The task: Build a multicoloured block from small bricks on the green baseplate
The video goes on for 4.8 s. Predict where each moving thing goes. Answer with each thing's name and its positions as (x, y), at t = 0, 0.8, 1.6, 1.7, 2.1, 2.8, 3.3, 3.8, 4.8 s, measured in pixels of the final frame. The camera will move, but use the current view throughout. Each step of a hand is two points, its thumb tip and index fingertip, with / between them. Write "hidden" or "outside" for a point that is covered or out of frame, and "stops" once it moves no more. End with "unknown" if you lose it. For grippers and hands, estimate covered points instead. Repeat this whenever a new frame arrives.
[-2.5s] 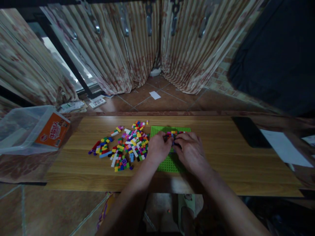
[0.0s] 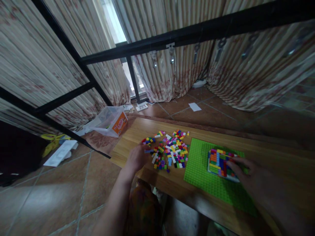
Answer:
long light blue brick: (149, 151) hidden (217, 148) (218, 148) (215, 145) (212, 145) (210, 144) (213, 148) (185, 142)
small black brick: hidden hidden (205, 144) (207, 143) hidden hidden hidden hidden (181, 141)
left hand: (146, 153)/(151, 150) (149, 147)/(150, 145) (206, 144)/(210, 145) (209, 145)/(212, 147) (221, 153)/(218, 148) (217, 154)/(214, 153) (218, 155)/(213, 150) (218, 158)/(215, 152) (192, 147)/(190, 145)
right hand: (228, 164)/(229, 162) (234, 161)/(234, 161) (218, 154)/(214, 154) (220, 154)/(217, 154) (221, 157)/(219, 156) (220, 157)/(216, 159) (218, 160)/(215, 158) (221, 159)/(218, 157) (195, 146)/(193, 147)

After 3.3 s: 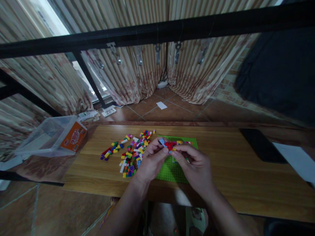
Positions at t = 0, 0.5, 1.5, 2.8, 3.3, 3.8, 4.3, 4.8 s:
long light blue brick: (162, 142) (164, 145) (147, 143) (154, 144) (158, 146) (162, 146) (166, 146) (165, 147)
small red brick: (170, 146) (169, 149) hidden hidden hidden (197, 142) (192, 144) (192, 145)
small black brick: hidden hidden (144, 143) (150, 144) (155, 147) (158, 147) (162, 147) (161, 147)
left hand: (171, 149)/(168, 146) (171, 152)/(170, 147) (154, 147)/(153, 145) (160, 148)/(158, 149) (166, 151)/(163, 151) (167, 151)/(165, 152) (171, 151)/(169, 152) (169, 151)/(168, 153)
right hand: (173, 153)/(171, 152) (173, 152)/(171, 151) (157, 145)/(156, 145) (165, 143)/(161, 149) (163, 147)/(163, 152) (200, 142)/(197, 144) (194, 144)/(192, 147) (193, 144)/(192, 148)

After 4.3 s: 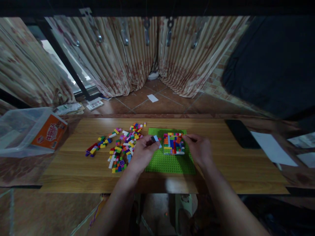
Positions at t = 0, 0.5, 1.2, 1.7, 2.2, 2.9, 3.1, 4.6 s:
right hand: (184, 136)/(182, 138) (183, 135)/(182, 139) (183, 135)/(182, 139) (183, 136)/(183, 138) (182, 136)/(182, 138) (182, 135)/(183, 138) (184, 132)/(183, 135) (172, 140)/(171, 138)

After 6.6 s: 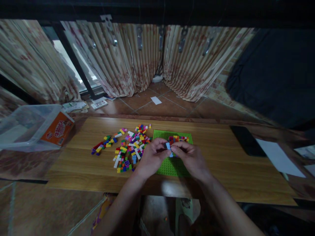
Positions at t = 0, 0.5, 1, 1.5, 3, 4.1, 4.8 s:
long light blue brick: (168, 146) (149, 145) (132, 144) (116, 143) stops
left hand: (175, 152)/(171, 146) (139, 145)/(144, 138) (118, 146)/(121, 139) (154, 147)/(158, 144) (137, 153)/(141, 155) (159, 145)/(160, 146) (159, 146)/(163, 147)
right hand: (173, 147)/(172, 150) (170, 151)/(170, 151) (165, 154)/(164, 152) (172, 146)/(172, 145) (153, 153)/(153, 155) (162, 144)/(158, 141) (163, 145)/(159, 144)

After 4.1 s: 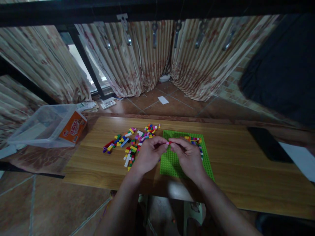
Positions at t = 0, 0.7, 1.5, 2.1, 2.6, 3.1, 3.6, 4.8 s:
small red brick: (170, 142) (171, 144) (173, 145) (188, 144) (193, 141) (192, 141) (192, 141) hidden
left hand: (169, 146)/(170, 147) (170, 147)/(173, 148) (171, 147)/(174, 149) (186, 148)/(187, 145) (181, 150)/(181, 143) stops
right hand: (172, 144)/(168, 141) (174, 146)/(169, 144) (174, 146)/(170, 145) (194, 144)/(190, 143) (195, 140)/(193, 139) (193, 139)/(193, 140) (192, 140)/(193, 141) (199, 137)/(197, 138)

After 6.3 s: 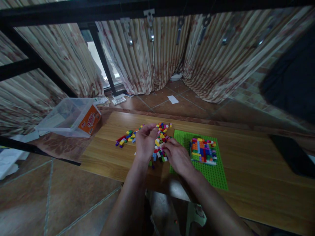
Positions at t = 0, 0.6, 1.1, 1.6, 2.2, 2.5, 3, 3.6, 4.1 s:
tiny red brick: (165, 140) (205, 137) (212, 143) (208, 142) (209, 142) (208, 145) (207, 145) (209, 142) (208, 142)
left hand: (159, 128)/(157, 126) (166, 131)/(166, 129) (174, 134)/(173, 131) (174, 135)/(173, 131) (173, 135)/(173, 132) (173, 135)/(174, 133) stops
right hand: (165, 148)/(161, 150) (208, 138)/(203, 135) (215, 143)/(210, 144) (211, 143)/(205, 143) (213, 141)/(211, 140) (212, 145)/(209, 145) (210, 147)/(207, 145) (210, 141)/(210, 144) (212, 141)/(211, 144)

